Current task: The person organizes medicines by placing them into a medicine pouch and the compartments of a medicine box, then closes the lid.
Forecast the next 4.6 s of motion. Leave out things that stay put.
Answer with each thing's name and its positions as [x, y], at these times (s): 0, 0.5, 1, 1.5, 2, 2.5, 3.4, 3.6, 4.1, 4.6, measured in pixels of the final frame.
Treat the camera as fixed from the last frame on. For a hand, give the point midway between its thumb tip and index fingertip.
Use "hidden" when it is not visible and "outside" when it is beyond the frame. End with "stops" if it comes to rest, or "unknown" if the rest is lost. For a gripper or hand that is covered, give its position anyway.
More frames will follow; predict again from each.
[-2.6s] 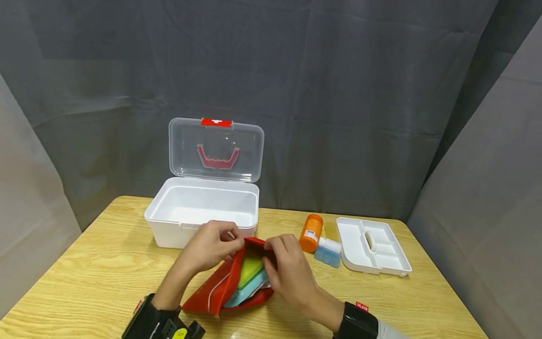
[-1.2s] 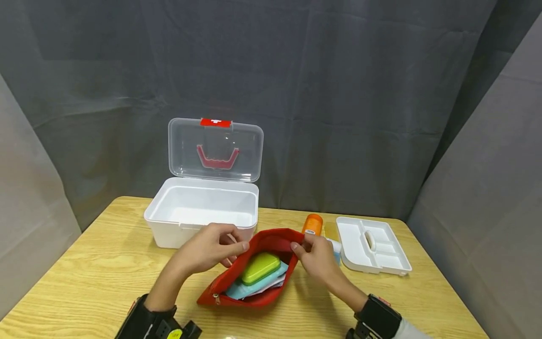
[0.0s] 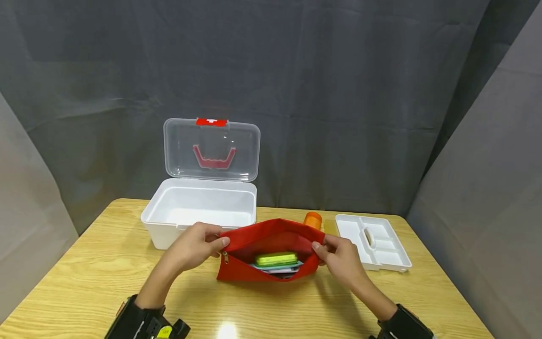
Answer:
red zippered pouch: [271, 252] [277, 255] [277, 256] [271, 252] [277, 250] [285, 247] [290, 245] [293, 243] [299, 244] [271, 259]
left hand: [239, 239] [239, 234] [247, 238] [250, 238] [256, 236] [262, 245] [261, 250] [262, 250] [263, 248] [251, 244]
right hand: [320, 244] [334, 248] [331, 240] [283, 264] [255, 266] [257, 258] [262, 258] [265, 260] [270, 257] [295, 251]

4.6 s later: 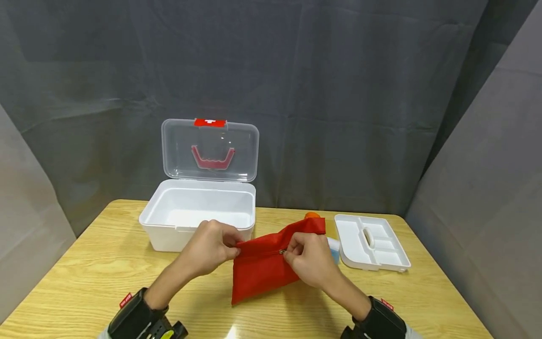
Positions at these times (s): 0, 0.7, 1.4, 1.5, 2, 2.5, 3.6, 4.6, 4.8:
red zippered pouch: [271, 261] [271, 256] [272, 254] [271, 253] [272, 256] [273, 253] [274, 252] [275, 245] [273, 230]
left hand: [251, 246] [234, 240] [235, 236] [235, 235] [238, 244] [235, 243] [238, 246] [237, 238] [235, 221]
right hand: [295, 252] [339, 247] [328, 246] [326, 246] [324, 249] [325, 244] [325, 255] [328, 247] [327, 233]

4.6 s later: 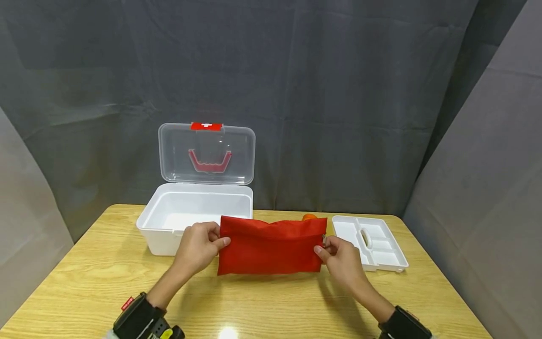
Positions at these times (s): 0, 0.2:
red zippered pouch: [272, 247] [270, 231]
left hand: [234, 240] [232, 223]
right hand: [325, 248] [324, 234]

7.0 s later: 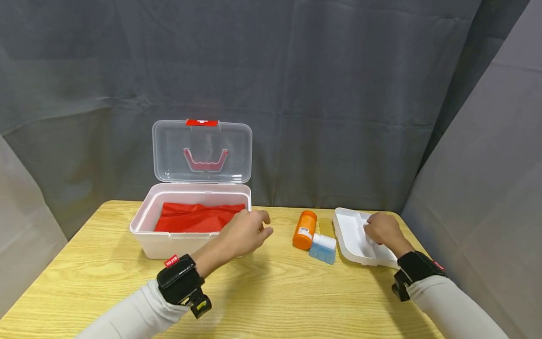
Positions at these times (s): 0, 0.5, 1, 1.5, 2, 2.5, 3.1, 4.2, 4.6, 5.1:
white compartment tray: [363, 238] [352, 224] [312, 243] [291, 273] [278, 284] stops
left hand: [279, 225] [281, 218] [281, 235] [262, 261] [248, 269] [252, 274] [255, 269] stops
right hand: [374, 228] [360, 210] [322, 226] [295, 253] [281, 265] [282, 269] [282, 269] [311, 219] [309, 223] [308, 223]

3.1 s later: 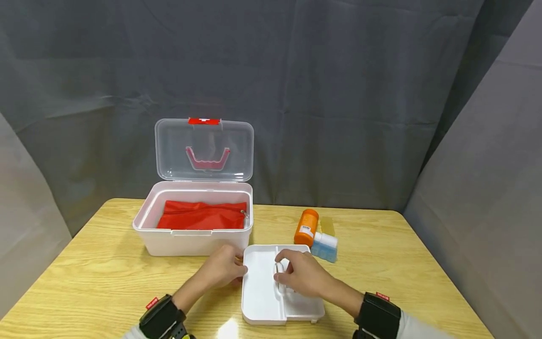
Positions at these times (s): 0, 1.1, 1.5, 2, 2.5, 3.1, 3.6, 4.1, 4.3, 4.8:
orange medicine bottle: [307, 228] [307, 228] [303, 229] [302, 229] [301, 229] [299, 229] [294, 221] [275, 229] [269, 239] [262, 263]
right hand: [283, 266] [312, 217] [310, 221] [309, 222] [308, 221] [307, 221] [302, 213] [284, 223] [276, 234] [266, 253]

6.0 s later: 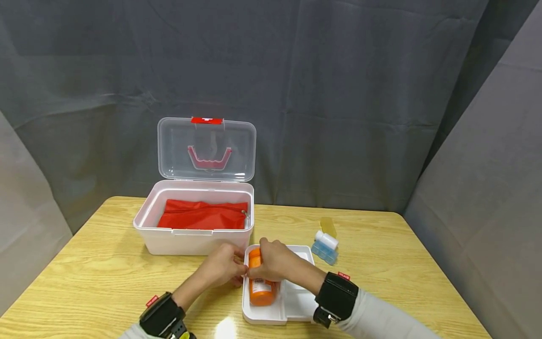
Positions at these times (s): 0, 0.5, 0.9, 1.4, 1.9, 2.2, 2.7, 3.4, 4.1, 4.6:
right hand: [263, 263] [266, 262] [269, 257] [272, 253] [296, 241] [313, 237] [330, 245] [334, 252] [334, 254] [329, 249]

